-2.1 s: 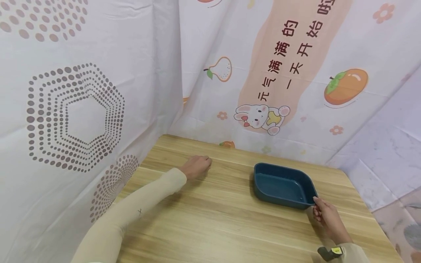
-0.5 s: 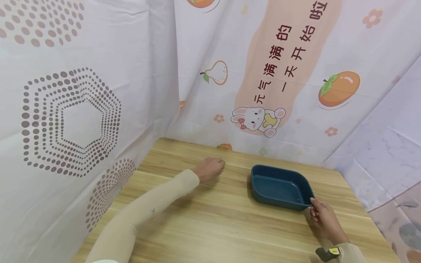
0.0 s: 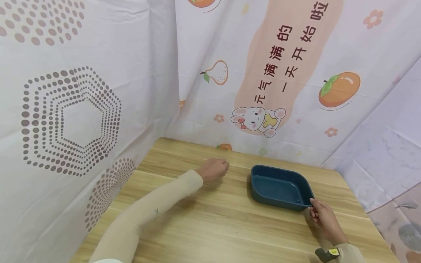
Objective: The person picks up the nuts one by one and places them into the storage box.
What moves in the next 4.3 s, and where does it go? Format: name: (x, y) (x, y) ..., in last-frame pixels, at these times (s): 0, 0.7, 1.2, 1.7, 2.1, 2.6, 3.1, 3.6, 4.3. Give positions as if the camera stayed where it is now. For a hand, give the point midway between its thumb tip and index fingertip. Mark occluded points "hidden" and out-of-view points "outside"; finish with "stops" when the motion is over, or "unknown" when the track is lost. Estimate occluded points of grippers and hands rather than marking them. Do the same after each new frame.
small metal nut: (225, 161) (229, 163) (235, 164) (240, 166) hidden hidden hidden hidden hidden
left hand: (225, 171) (229, 173) (236, 174) (242, 176) (246, 178) (252, 179) (256, 182) (255, 183) (249, 180)

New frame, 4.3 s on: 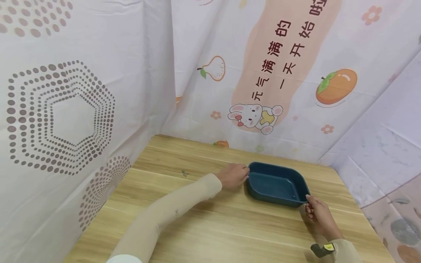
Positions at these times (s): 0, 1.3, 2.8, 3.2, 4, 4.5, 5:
left hand: (246, 178) (195, 168) (179, 173) stops

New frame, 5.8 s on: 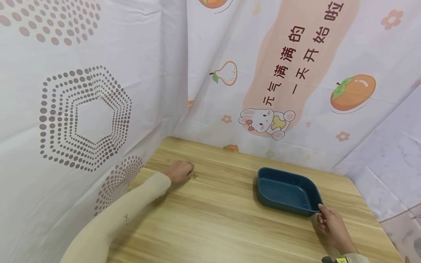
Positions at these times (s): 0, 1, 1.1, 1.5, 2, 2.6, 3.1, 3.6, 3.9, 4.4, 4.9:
small metal nut: (191, 164) (192, 163) (193, 163) (195, 163) (199, 163) (203, 164) (208, 163) (211, 164) (214, 165) (222, 165) (227, 166)
left hand: (188, 175) (192, 174) (192, 173) (195, 174) (198, 175) (201, 175) (206, 174) (209, 175) (212, 175) (220, 176) (227, 176)

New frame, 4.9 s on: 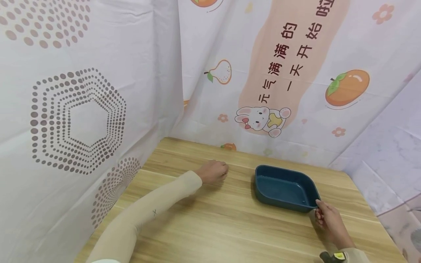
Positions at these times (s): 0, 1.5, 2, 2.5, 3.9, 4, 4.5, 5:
small metal nut: (224, 165) (242, 165) hidden hidden hidden hidden hidden hidden
left hand: (224, 175) (242, 176) (249, 178) (256, 181) (258, 183) (258, 183) (253, 180) (238, 179)

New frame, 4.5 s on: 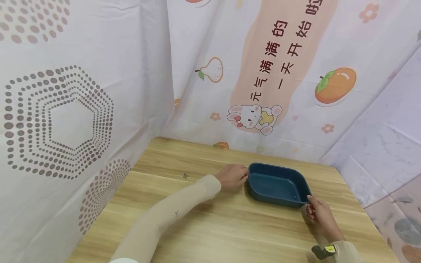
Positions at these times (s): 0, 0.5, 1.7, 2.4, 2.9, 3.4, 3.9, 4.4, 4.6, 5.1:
left hand: (246, 179) (231, 178) (191, 174) (182, 175) stops

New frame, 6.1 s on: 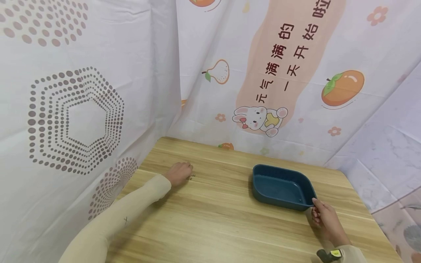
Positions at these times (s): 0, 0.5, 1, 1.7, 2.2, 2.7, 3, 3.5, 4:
small metal nut: hidden hidden (190, 163) (191, 162) (192, 161) (195, 161) (198, 161) (202, 161) (207, 160)
left hand: (185, 176) (188, 175) (188, 173) (189, 172) (191, 171) (194, 171) (197, 171) (201, 171) (206, 171)

